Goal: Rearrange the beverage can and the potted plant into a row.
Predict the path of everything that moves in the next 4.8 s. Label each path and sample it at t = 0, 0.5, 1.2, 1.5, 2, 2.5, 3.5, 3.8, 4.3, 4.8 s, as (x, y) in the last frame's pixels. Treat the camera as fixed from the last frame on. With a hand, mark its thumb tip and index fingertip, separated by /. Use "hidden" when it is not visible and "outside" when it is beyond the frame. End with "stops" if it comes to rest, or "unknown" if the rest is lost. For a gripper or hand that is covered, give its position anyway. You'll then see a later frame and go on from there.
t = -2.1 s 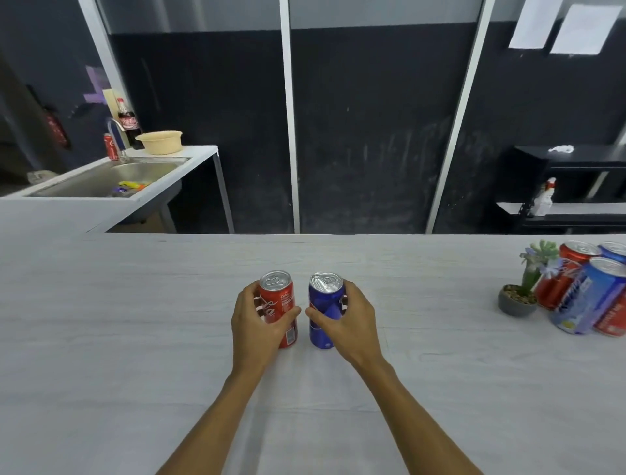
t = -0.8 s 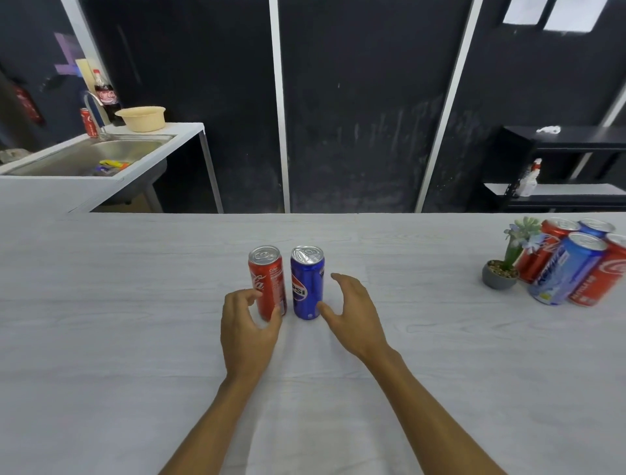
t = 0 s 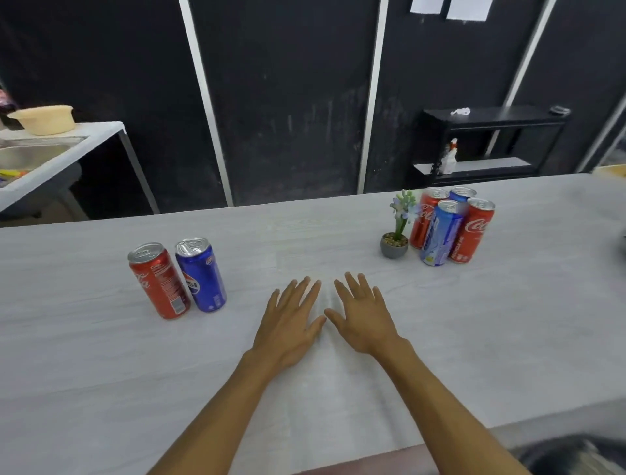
light blue and purple can: (442, 233) (442, 233) (443, 228) (443, 228) (441, 238) (374, 258) (246, 272) stops
red Coca-Cola can: (471, 231) (471, 231) (472, 229) (470, 230) (474, 240) (424, 259) (288, 264) stops
left hand: (324, 312)/(317, 277) (415, 290)/(405, 257) (462, 240)/(430, 215) (464, 233)/(429, 213) (464, 240)/(432, 219) (398, 256)/(366, 235) (267, 263)/(229, 245) (261, 271)/(223, 249) (259, 272)/(226, 250) (254, 289)/(223, 268)
right hand: (327, 305)/(338, 275) (428, 284)/(441, 262) (462, 226)/(484, 211) (465, 223)/(481, 211) (464, 233)/(484, 222) (409, 250)/(431, 231) (267, 261)/(289, 236) (271, 270)/(295, 237) (272, 271)/(294, 240) (280, 283)/(307, 249)

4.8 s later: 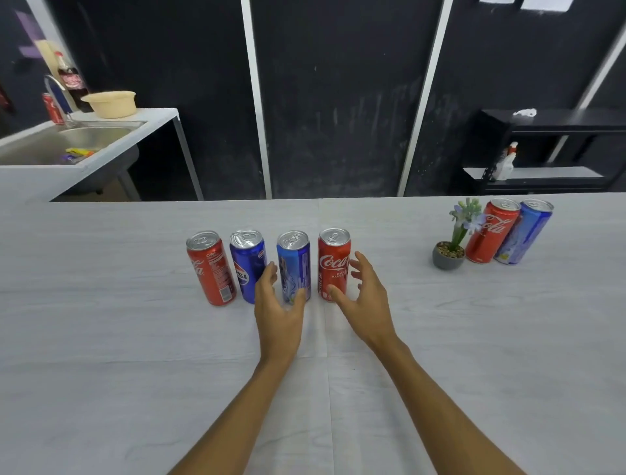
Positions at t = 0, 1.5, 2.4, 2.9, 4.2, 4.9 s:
red Coca-Cola can: (492, 231) (492, 231) (491, 225) (495, 233) (378, 263) (375, 259)
light blue and purple can: (524, 232) (524, 232) (521, 231) (531, 240) (418, 266) (413, 263)
left hand: (301, 288)/(273, 262) (500, 305)/(494, 267) (521, 231)/(481, 210) (524, 235)/(487, 215) (404, 263)/(365, 239) (400, 262)/(361, 238)
right hand: (329, 284)/(358, 252) (509, 309)/(529, 281) (513, 225)/(535, 212) (521, 234)/(539, 225) (406, 261)/(423, 246) (400, 258)/(420, 242)

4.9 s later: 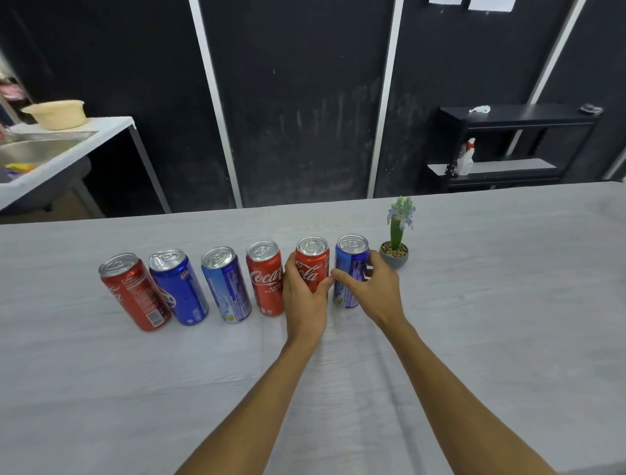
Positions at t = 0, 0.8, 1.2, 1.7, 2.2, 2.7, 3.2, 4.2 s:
small potted plant: (396, 241) (396, 241) (396, 241) (396, 241) (396, 237) (410, 247) (396, 295) (244, 319)
left hand: (334, 272)/(295, 250) (333, 297)/(296, 269) (389, 325)/(382, 291) (422, 318)/(412, 286) (422, 320)/(411, 288) (421, 327)/(409, 293) (357, 378)/(347, 331) (196, 400)/(195, 351)
right hand: (334, 268)/(357, 250) (348, 284)/(374, 258) (388, 285)/(412, 264) (395, 264)/(416, 241) (385, 260)/(400, 238) (395, 270)/(409, 251) (375, 321)/(395, 295) (222, 351)/(255, 312)

